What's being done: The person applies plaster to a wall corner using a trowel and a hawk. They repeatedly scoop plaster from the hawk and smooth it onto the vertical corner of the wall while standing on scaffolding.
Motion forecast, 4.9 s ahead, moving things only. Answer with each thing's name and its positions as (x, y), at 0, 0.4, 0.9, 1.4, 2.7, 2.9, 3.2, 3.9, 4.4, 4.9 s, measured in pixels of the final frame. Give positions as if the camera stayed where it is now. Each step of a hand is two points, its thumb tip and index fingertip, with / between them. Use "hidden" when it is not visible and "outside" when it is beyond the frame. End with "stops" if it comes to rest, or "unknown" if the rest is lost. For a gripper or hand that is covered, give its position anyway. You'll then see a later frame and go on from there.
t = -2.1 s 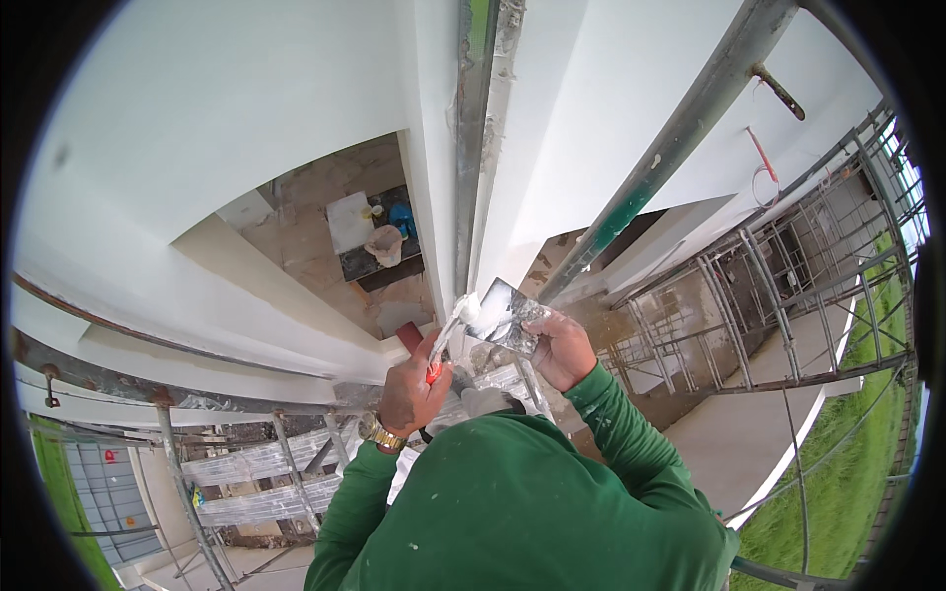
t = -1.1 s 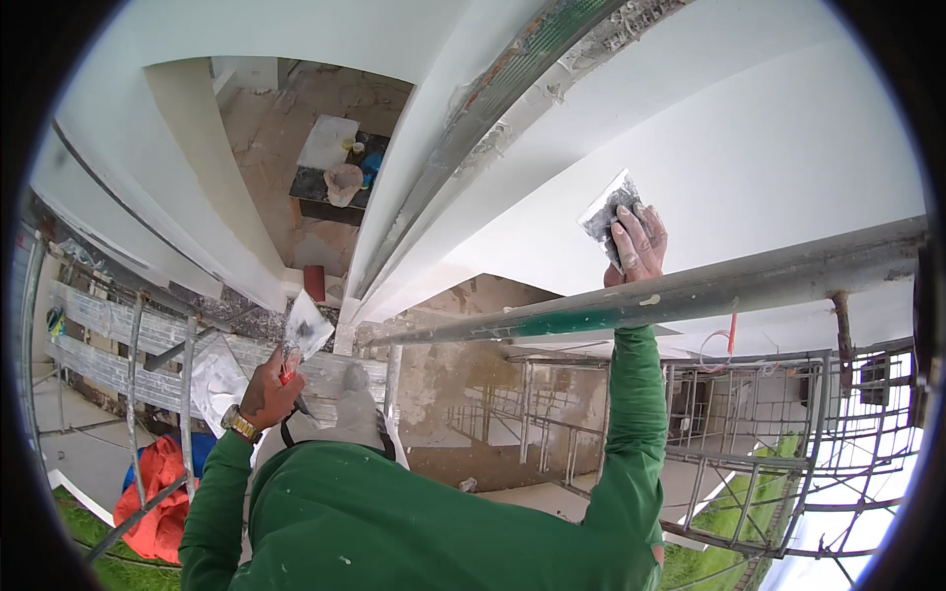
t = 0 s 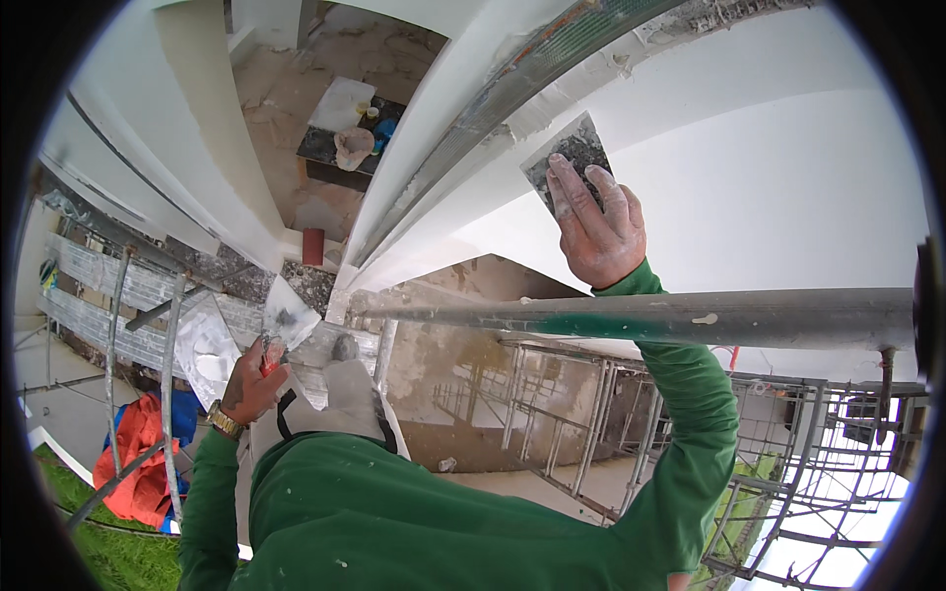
red-handled putty knife: (284, 328) (330, 357) (352, 368) (281, 322) (293, 266) (278, 258) (238, 251) (214, 265) (196, 283) (205, 353)
flat rectangular metal scraper: (569, 163) (613, 342) (424, 394) (345, 339) (334, 291) (374, 264) (468, 207) (496, 172) (392, 344) (381, 304)
left hand: (288, 366)/(281, 347) (314, 379)/(326, 367) (309, 391)/(332, 387) (266, 352)/(277, 308) (264, 313)/(281, 274) (248, 295)/(266, 249) (224, 290)/(234, 262) (204, 297)/(207, 284) (190, 300)/(197, 294) (204, 357)/(209, 353)
right hand: (574, 203)/(561, 179) (604, 334)/(621, 320) (444, 407)/(436, 392) (369, 370)/(365, 354) (378, 323)/(365, 307) (395, 305)/(388, 289) (468, 243)/(482, 234) (497, 186)/(500, 193) (396, 347)/(397, 342) (389, 307)/(386, 298)

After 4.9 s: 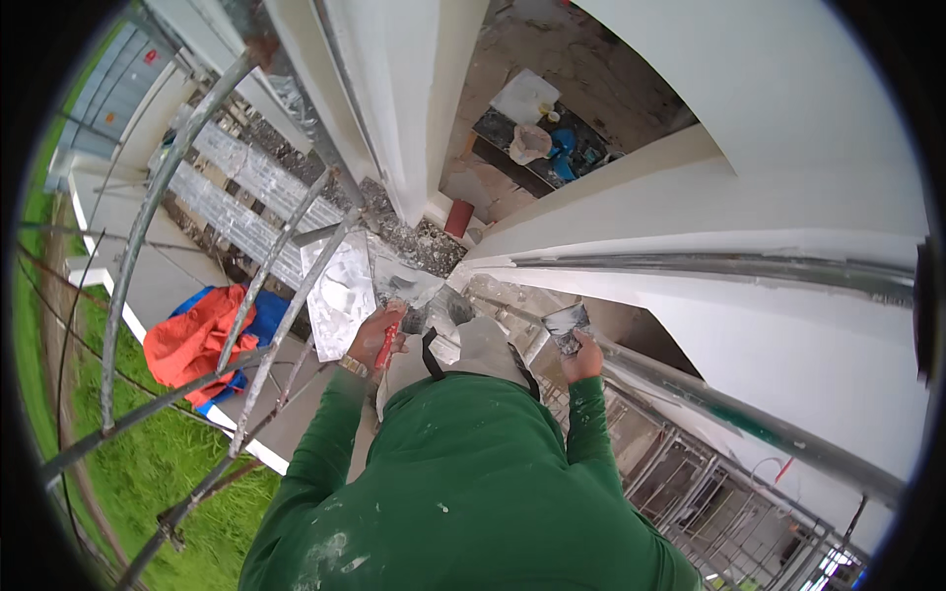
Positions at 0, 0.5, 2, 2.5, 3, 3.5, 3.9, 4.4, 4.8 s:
red-handled putty knife: (399, 307) (419, 369) (395, 388) (386, 436) (307, 421) (324, 422) (335, 423) (431, 314) (494, 337)
flat rectangular metal scraper: (568, 327) (544, 269) (378, 292) (345, 415) (262, 418) (332, 436) (402, 249) (483, 315) (602, 364)
left hand: (398, 311)/(402, 308) (426, 371)/(430, 368) (399, 388)/(401, 386) (392, 436)/(393, 433) (339, 445)/(328, 427) (356, 478)/(351, 440) (349, 492)/(352, 457) (416, 345)/(420, 297) (458, 365)/(470, 349)
right hand: (574, 332)/(573, 323) (541, 272)/(542, 259) (375, 294)/(375, 284) (341, 411)/(344, 415) (258, 417)/(257, 408) (334, 411)/(310, 427) (457, 250)/(435, 244) (501, 332)/(502, 311) (603, 393)/(615, 364)

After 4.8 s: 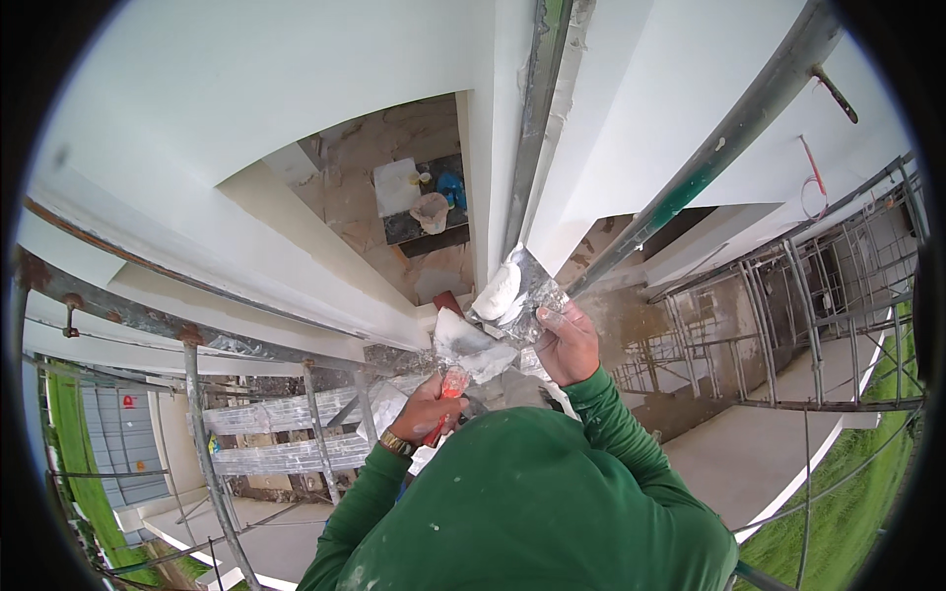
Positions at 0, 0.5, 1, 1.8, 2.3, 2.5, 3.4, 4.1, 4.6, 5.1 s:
red-handled putty knife: (464, 359) (492, 315) (484, 309) (501, 272) (473, 281) (465, 283) (400, 294) (459, 273) (477, 261) (419, 297)
flat rectangular metal scraper: (517, 298) (578, 271) (536, 294) (545, 256) (540, 306) (531, 285) (534, 148) (562, 215) (554, 287) (563, 215)
left hand: (458, 398)/(461, 382) (491, 365)/(491, 337) (477, 342)/(474, 308) (472, 307)/(491, 294) (468, 311)/(472, 280) (448, 304)/(459, 275) (385, 317)/(398, 301) (433, 292)/(462, 278) (461, 295)/(475, 264) (410, 314)/(413, 307)
right hand: (542, 314)/(529, 288) (593, 295)/(581, 276) (557, 299)/(553, 291) (567, 281)/(552, 247) (554, 312)/(547, 302) (548, 295)/(541, 280) (512, 177)/(548, 150) (567, 239)/(567, 212) (559, 306)/(560, 290) (558, 230)/(563, 216)

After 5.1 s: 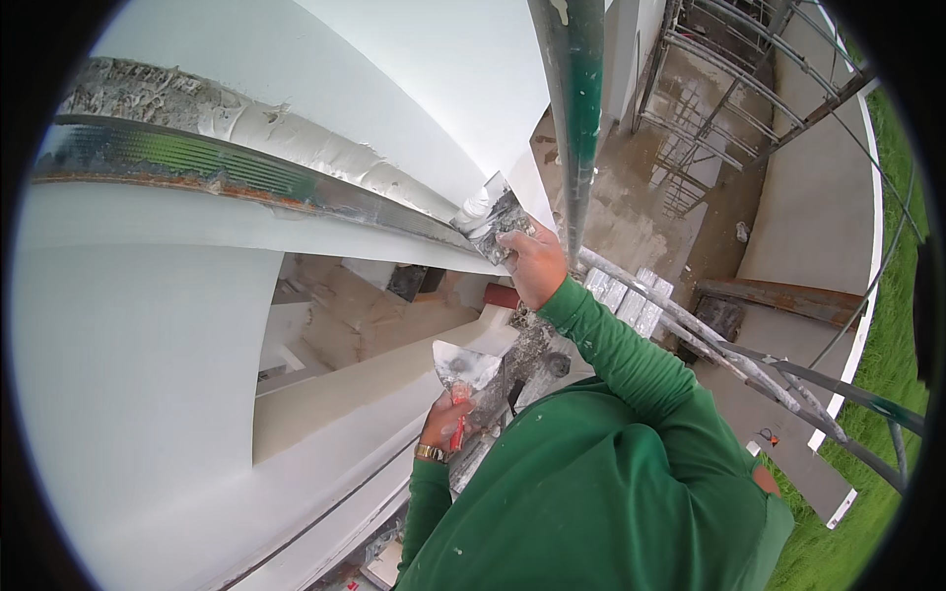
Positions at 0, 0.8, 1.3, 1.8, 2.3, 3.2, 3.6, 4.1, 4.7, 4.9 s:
red-handled putty knife: (463, 378) (467, 408) (479, 350) (483, 362) (445, 361) (451, 452) (453, 439) (465, 441) hidden hidden
flat rectangular metal scraper: (494, 219) (418, 212) (503, 248) (569, 280) (502, 241) (464, 235) (501, 257) (494, 238) outside (392, 528)
left hand: (469, 401)/(467, 389) (475, 425)/(473, 416) (467, 388)/(479, 361) (479, 419)/(490, 377) (456, 390)/(441, 371) (462, 466)/(453, 463) (462, 461)/(454, 457) (473, 459)/(466, 455) (498, 446)/(492, 441) (503, 444)/(498, 437)
right hand: (505, 239)/(496, 217) (442, 248)/(434, 209) (532, 273)/(511, 246) (589, 309)/(563, 282) (512, 261)/(503, 242) (486, 251)/(468, 235) (508, 263)/(503, 247) (501, 232)/(501, 227) outside/(404, 590) outside

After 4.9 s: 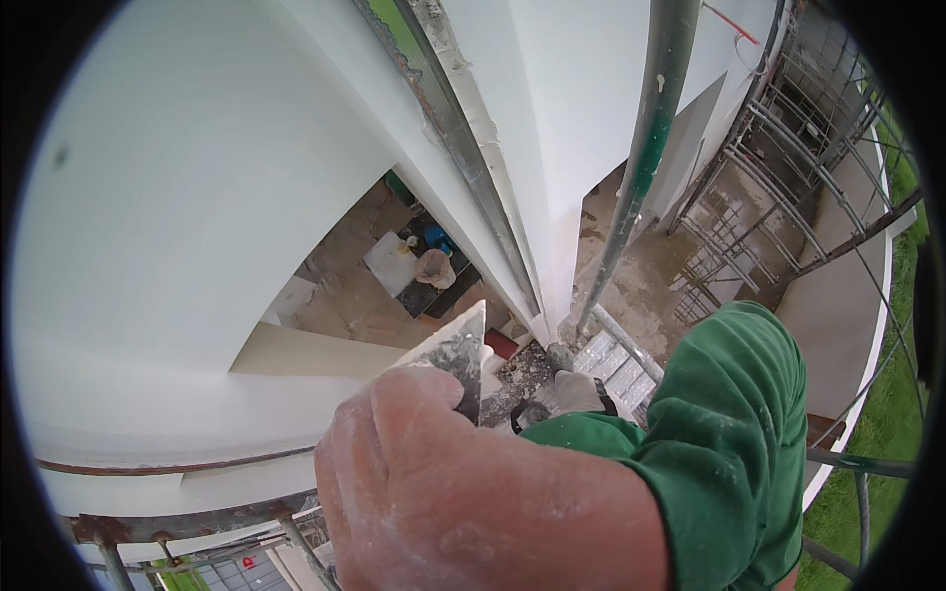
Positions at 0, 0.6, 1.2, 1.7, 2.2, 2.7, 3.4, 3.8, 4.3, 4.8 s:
red-handled putty knife: hidden hidden hidden hidden (550, 493) (576, 519) (646, 483) (664, 467) (668, 472) (610, 470)
flat rectangular metal scraper: (451, 359) (528, 351) hidden hidden (581, 316) (587, 306) (523, 306) (516, 309) (468, 351) (513, 471)
left hand: (472, 460)/(468, 453) (477, 389)/(472, 380) (466, 353)/(457, 341) (486, 424)/(479, 415) (562, 489)/(560, 483) (580, 515)/(579, 508) (644, 477)/(648, 472) (664, 465)/(659, 461) (666, 477)/(665, 470) (606, 471)/(607, 462)
right hand: (383, 517)/(363, 497) (539, 352)/(528, 336) (594, 324)/(590, 327) (585, 315)/(578, 313) (584, 315)/(581, 308) (596, 309)/(600, 307) (525, 304)/(524, 296) (514, 311)/(509, 304) (467, 347)/(464, 348) (510, 473)/(510, 472)

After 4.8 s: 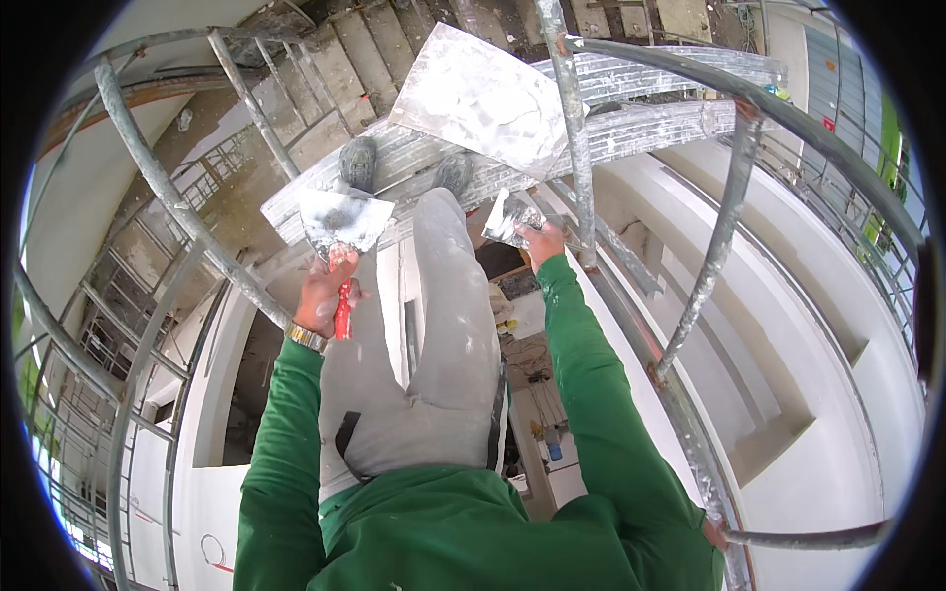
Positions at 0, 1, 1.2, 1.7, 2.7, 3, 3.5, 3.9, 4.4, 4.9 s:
red-handled putty knife: (344, 239) (405, 230) (394, 235) (395, 237) outside (594, 590) (568, 557) (541, 588) (466, 503) (484, 457)
flat rectangular metal scraper: (513, 219) (472, 116) (464, 117) (472, 117) (654, 507) (627, 565) outside (506, 574) (432, 528) (389, 481)
left hand: (352, 257)/(348, 250) (419, 247)/(411, 242) (408, 253)/(401, 247) (392, 256)/(399, 248) outside outside/(595, 588) (549, 569)/(550, 558) outside/(533, 586) (459, 503)/(471, 500) (496, 459)/(489, 457)
right hand: (519, 222)/(517, 214) (469, 125)/(473, 121) (462, 121)/(467, 117) (480, 124)/(479, 108) (630, 532)/(664, 503) (620, 576)/(637, 564) outside (484, 574)/(508, 579) (411, 531)/(423, 528) (376, 479)/(375, 480)

